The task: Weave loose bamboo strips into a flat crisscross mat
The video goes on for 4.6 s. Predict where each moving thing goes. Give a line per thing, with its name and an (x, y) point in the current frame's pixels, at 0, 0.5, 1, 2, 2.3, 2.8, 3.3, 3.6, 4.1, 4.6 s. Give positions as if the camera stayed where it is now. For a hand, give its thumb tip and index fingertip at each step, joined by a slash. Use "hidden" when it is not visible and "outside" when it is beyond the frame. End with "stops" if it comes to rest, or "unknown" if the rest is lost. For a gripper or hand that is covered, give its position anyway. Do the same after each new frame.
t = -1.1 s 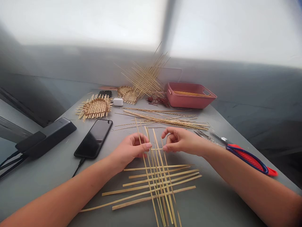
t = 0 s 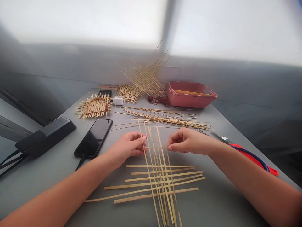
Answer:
crisscross bamboo mat: (160, 181) (162, 182) (162, 180) (163, 173) (163, 171) (161, 170) stops
thin bamboo strip: (160, 148) (161, 148) (169, 147) (172, 147) (175, 148) (174, 147) (173, 145) (171, 145) stops
left hand: (151, 137)/(148, 139) (154, 143)/(147, 143) (152, 141)/(145, 142) (159, 169)/(154, 159) (158, 168)/(154, 154) (158, 168)/(152, 153) (159, 170)/(151, 149) (158, 167)/(152, 160) (156, 167)/(153, 163) (156, 166)/(154, 165)
right hand: (167, 149)/(171, 153) (167, 151)/(164, 139) (180, 150)/(180, 149) (170, 148)/(170, 148) (159, 156)/(156, 155) (157, 156)/(156, 155) (158, 162)/(157, 148) (165, 162)/(166, 163) (167, 160)/(166, 165) (166, 160)/(163, 164)

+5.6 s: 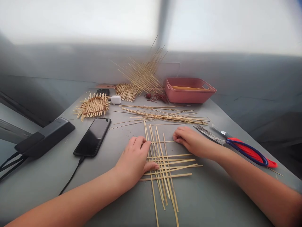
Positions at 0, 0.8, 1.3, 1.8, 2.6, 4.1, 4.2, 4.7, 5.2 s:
thin bamboo strip: (168, 142) (163, 142) (163, 147) (163, 149) (165, 152) stops
left hand: (158, 166)/(152, 147) (158, 167)/(154, 143) (158, 167)/(157, 149) (157, 167)/(157, 152) (156, 165)/(157, 158) (153, 165)/(158, 162) stops
right hand: (178, 138)/(178, 144) (163, 151)/(163, 143) (158, 160)/(164, 151) (159, 162)/(161, 154) (159, 160)/(163, 158) (175, 150)/(179, 156) (174, 149)/(178, 156) (175, 150)/(180, 156) (173, 151)/(177, 157)

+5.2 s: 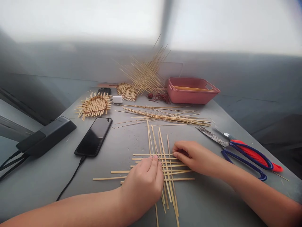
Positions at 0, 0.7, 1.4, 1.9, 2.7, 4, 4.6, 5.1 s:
thin bamboo strip: (168, 154) (170, 154) (169, 154) (168, 153) (159, 153) stops
left hand: (157, 171)/(162, 164) (149, 156)/(151, 157) (133, 160)/(141, 156) (139, 153)/(142, 154) (138, 150)/(139, 151) (153, 165)/(145, 157) (154, 190)/(148, 159) (159, 199)/(154, 161)
right hand: (175, 152)/(179, 159) (161, 169)/(156, 156) (159, 171)/(149, 163) (158, 173)/(146, 164) (159, 173)/(147, 165) (164, 171)/(153, 156) stops

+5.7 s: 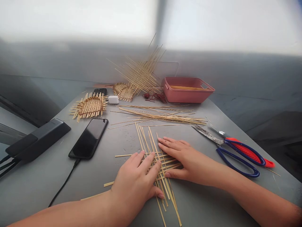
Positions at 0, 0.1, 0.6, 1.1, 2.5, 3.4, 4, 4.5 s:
left hand: (163, 198)/(160, 162) (164, 198)/(159, 163) (162, 198)/(157, 163) (163, 199)/(154, 164) (164, 199)/(155, 160) (163, 200)/(155, 161) (148, 169)/(147, 146) (147, 151)/(145, 145)
right hand: (165, 175)/(156, 145) (166, 176)/(155, 145) (165, 176)/(154, 146) (159, 161)/(149, 155) (156, 153)/(150, 148) (162, 152)/(165, 154) (174, 116)/(167, 118) (184, 111)/(175, 113)

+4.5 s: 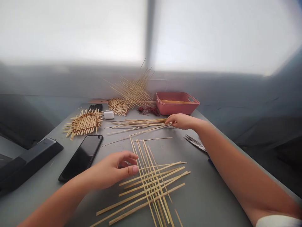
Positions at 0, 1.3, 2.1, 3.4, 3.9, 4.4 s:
crisscross bamboo mat: (151, 183) (148, 190) (148, 196) (148, 190) (151, 192) (151, 192)
thin bamboo strip: (146, 168) (140, 176) (139, 182) (140, 177) (146, 181) (146, 181)
short bamboo strip: hidden (160, 117) (158, 123) (161, 136) stops
flat bamboo strip: hidden hidden hidden (156, 125) (164, 116) (158, 120)
left hand: (140, 167)/(139, 161) (137, 156)/(136, 158) (140, 160)/(137, 163) (141, 155)/(136, 159) (134, 156)/(132, 158) (130, 133)/(132, 122)
right hand: (174, 124)/(166, 126) (158, 117)/(158, 116) (156, 112)/(159, 111) (166, 127)/(165, 128) (171, 116)/(170, 118) (164, 120)/(158, 123)

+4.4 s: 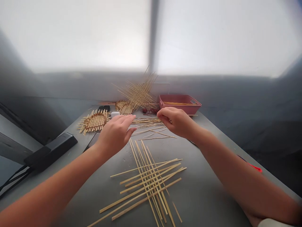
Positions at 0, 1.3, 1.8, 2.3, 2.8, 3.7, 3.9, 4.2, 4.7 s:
crisscross bamboo mat: (151, 178) (151, 178) (151, 178) (151, 178) (151, 178) (151, 178) (151, 178) (171, 189) (159, 188)
thin bamboo strip: (146, 166) (146, 166) (146, 166) (146, 166) (146, 166) (146, 166) (146, 166) (174, 176) (157, 172)
flat bamboo strip: (158, 117) (150, 120) (146, 121) (135, 129) (141, 123) (150, 120) (160, 110) (170, 111) (165, 127)
bamboo strip offcut: hidden hidden (182, 132) (174, 124) (168, 124) (165, 137) stops
left hand: (134, 127)/(136, 119) (144, 124)/(146, 126) (147, 122)/(145, 128) (137, 102)/(141, 105) (119, 94)/(123, 93) (137, 113)/(135, 109) (159, 152)/(154, 142) (153, 172)/(153, 160) (142, 162)/(141, 168)
right hand: (163, 117)/(158, 120) (151, 122)/(151, 125) (152, 121)/(151, 125) (150, 119)/(154, 119) (158, 114)/(159, 117) (153, 125)/(150, 128) (161, 115)/(158, 120) (164, 118)/(161, 122) (167, 125)/(158, 122)

